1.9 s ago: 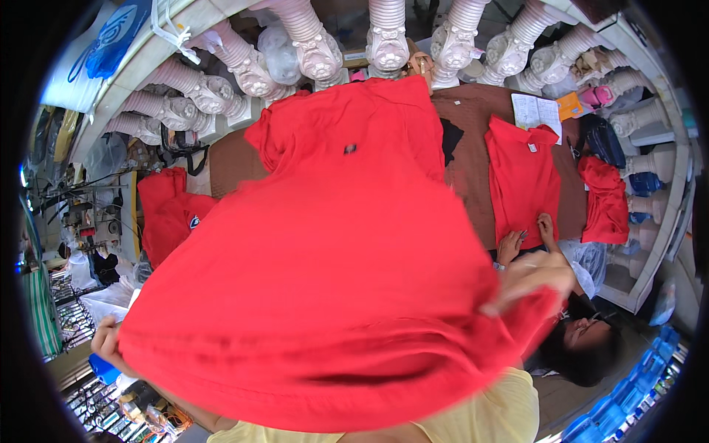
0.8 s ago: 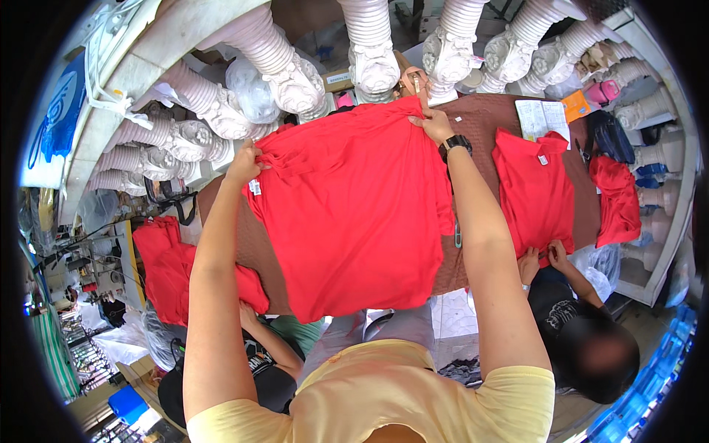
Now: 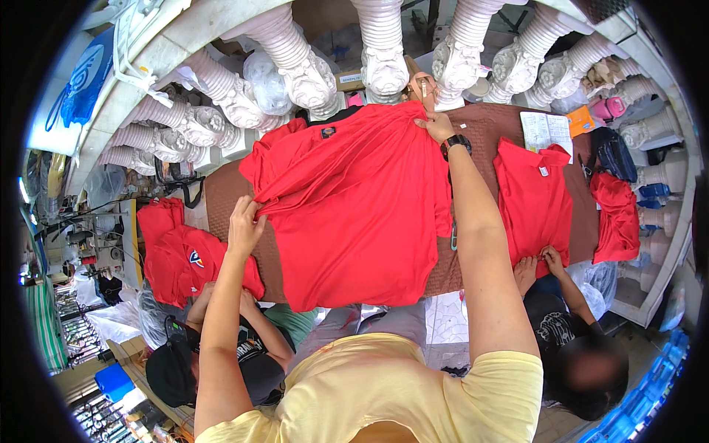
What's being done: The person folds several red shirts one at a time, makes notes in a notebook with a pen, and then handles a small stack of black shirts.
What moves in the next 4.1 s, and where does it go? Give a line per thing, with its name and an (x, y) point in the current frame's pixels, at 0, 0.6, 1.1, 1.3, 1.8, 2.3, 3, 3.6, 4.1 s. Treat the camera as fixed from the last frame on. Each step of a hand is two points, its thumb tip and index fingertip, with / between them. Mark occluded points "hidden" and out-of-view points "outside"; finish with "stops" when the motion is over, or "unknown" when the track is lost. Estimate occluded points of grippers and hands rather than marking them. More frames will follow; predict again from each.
bunch of red shirts: (354, 210) (342, 323) (335, 390) (345, 235) (358, 216) (345, 236) (355, 270) (333, 385) (356, 230)
left hand: (262, 221)/(259, 212) (156, 347)/(145, 340) (142, 324)/(128, 310) (217, 210)/(221, 191) (278, 182)/(279, 161) (269, 184)/(279, 171) (260, 322)/(252, 308) (153, 418)/(142, 408) (259, 218)/(260, 201)
right hand: (409, 121)/(412, 117) (529, 352)/(516, 349) (586, 292)/(576, 293) (435, 150)/(431, 137) (420, 129)/(420, 119) (425, 280)/(389, 272) (485, 251)/(495, 227) (602, 406)/(587, 422) (420, 125)/(424, 122)

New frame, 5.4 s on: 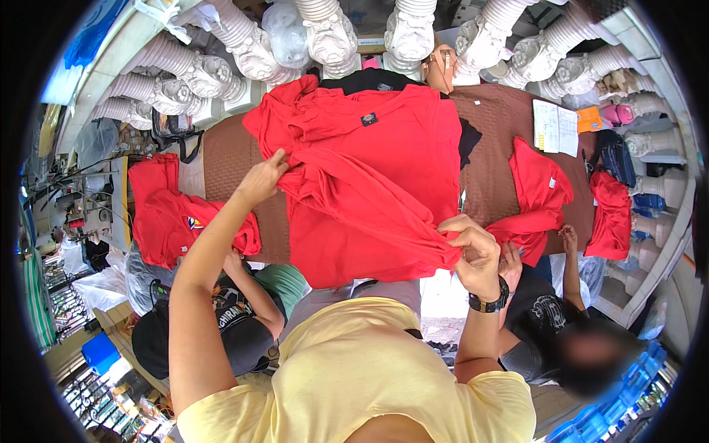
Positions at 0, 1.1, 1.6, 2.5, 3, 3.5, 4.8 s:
bunch of red shirts: (366, 216) (372, 386) (374, 204) (377, 200) (362, 303) (407, 360) (375, 213)
left hand: (276, 186)/(284, 170) (173, 408)/(154, 392) (272, 169)/(279, 149) (287, 153)/(293, 142) (168, 311)/(149, 303) (162, 293)/(135, 276) (254, 192)/(259, 171)
right hand: (440, 250)/(452, 246) (605, 387)/(605, 385) (469, 161)/(463, 146) (457, 170)/(456, 154) (574, 372)/(558, 379) (600, 318)/(619, 302) (470, 231)/(489, 211)

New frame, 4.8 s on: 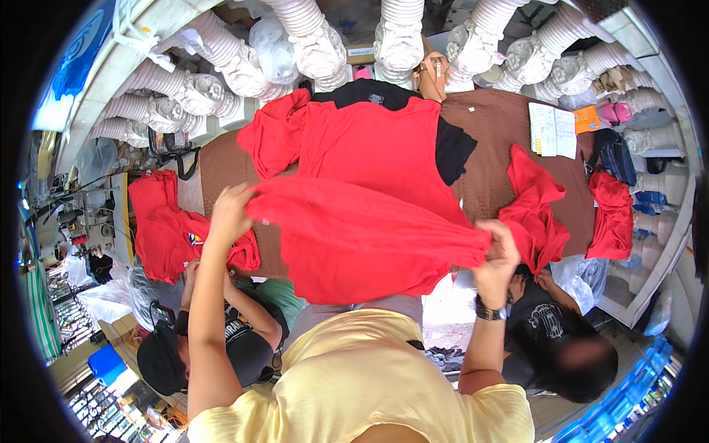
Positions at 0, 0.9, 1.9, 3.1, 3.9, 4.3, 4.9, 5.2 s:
bunch of red shirts: (366, 233) (373, 365) (330, 290) (362, 288) (367, 265) (370, 272) (361, 271) (361, 234)
left hand: (248, 213)/(252, 193) (184, 391)/(160, 388) (284, 323)/(266, 294) (206, 292)/(231, 265) (229, 286)/(221, 265) (260, 306)/(247, 276) (241, 298)/(228, 276) (229, 243)/(223, 219)
right hand: (462, 248)/(480, 227) (563, 343)/(579, 333) (396, 261)/(389, 261) (508, 192)/(494, 188) (494, 249)/(508, 227) (491, 257)/(493, 246) (472, 292)/(476, 268) (495, 227)/(500, 209)

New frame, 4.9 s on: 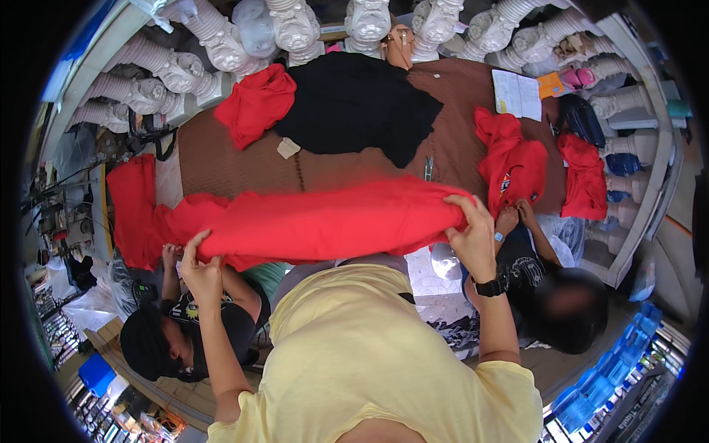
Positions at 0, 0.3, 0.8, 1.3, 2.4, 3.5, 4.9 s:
bunch of red shirts: (338, 221) (336, 181) (350, 75) (349, 107) stops
small pink spiral notebook: (335, 48) (335, 48) (335, 48) (335, 48) (333, 44) (331, 32) (358, 216)
left hand: (220, 255)/(207, 231) (209, 194)/(204, 167) (252, 138)/(249, 117) (312, 160)/(302, 136) (303, 159)/(292, 153) (306, 199)/(288, 192) (353, 225)/(345, 214)
right hand: (449, 226)/(450, 199) (463, 160)/(466, 141) (467, 120)/(470, 103) (389, 135)/(397, 115) (335, 56)/(336, 52) (332, 28)/(345, 23) (371, 212)/(376, 206)

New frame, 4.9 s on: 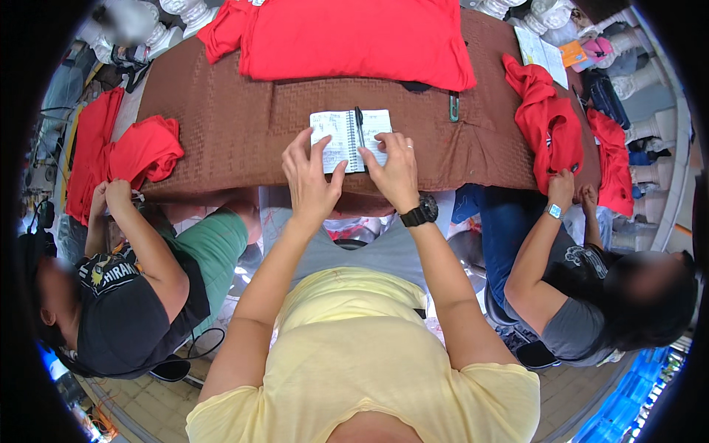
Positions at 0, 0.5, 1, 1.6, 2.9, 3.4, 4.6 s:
small pink spiral notebook: (351, 141) (352, 140) (355, 144) (353, 142) (396, 137) (385, 126) (383, 127)
black pen: (360, 126) (372, 138) (427, 137) (415, 142) (413, 133) (397, 111) (369, 105)
left hand: (341, 162)/(331, 138) (360, 172)/(361, 155) (383, 174)/(385, 160) (371, 156)/(364, 155) (377, 150)/(379, 146) (382, 155)/(373, 135) (359, 149)/(342, 129)
right hand: (372, 151)/(380, 143) (378, 161)/(383, 153) (418, 150)/(412, 139) (405, 146)/(405, 141) (422, 121)/(406, 133) (379, 100)/(387, 102) (344, 111)/(356, 113)

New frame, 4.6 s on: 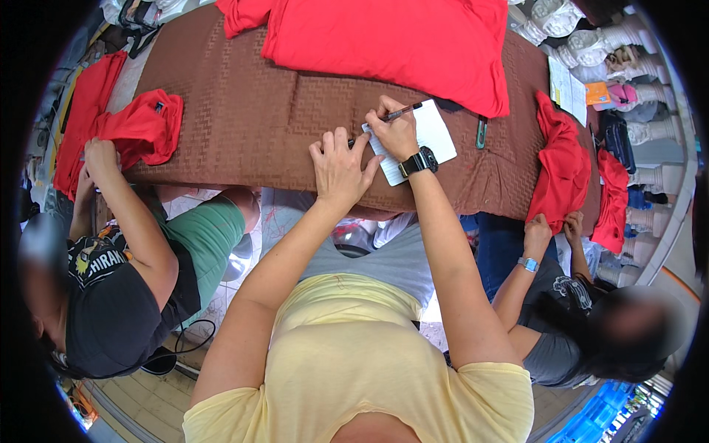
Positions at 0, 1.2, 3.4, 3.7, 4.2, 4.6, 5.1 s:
black pen: (397, 114) (415, 106) (408, 112) (403, 114) (402, 115) (409, 113) (397, 117)
right hand: (370, 115)/(381, 119) (380, 100)/(391, 108) (383, 105)/(394, 115) (380, 108)/(389, 116) (380, 111)/(389, 117) (383, 109)/(394, 116) (372, 115)/(384, 123)

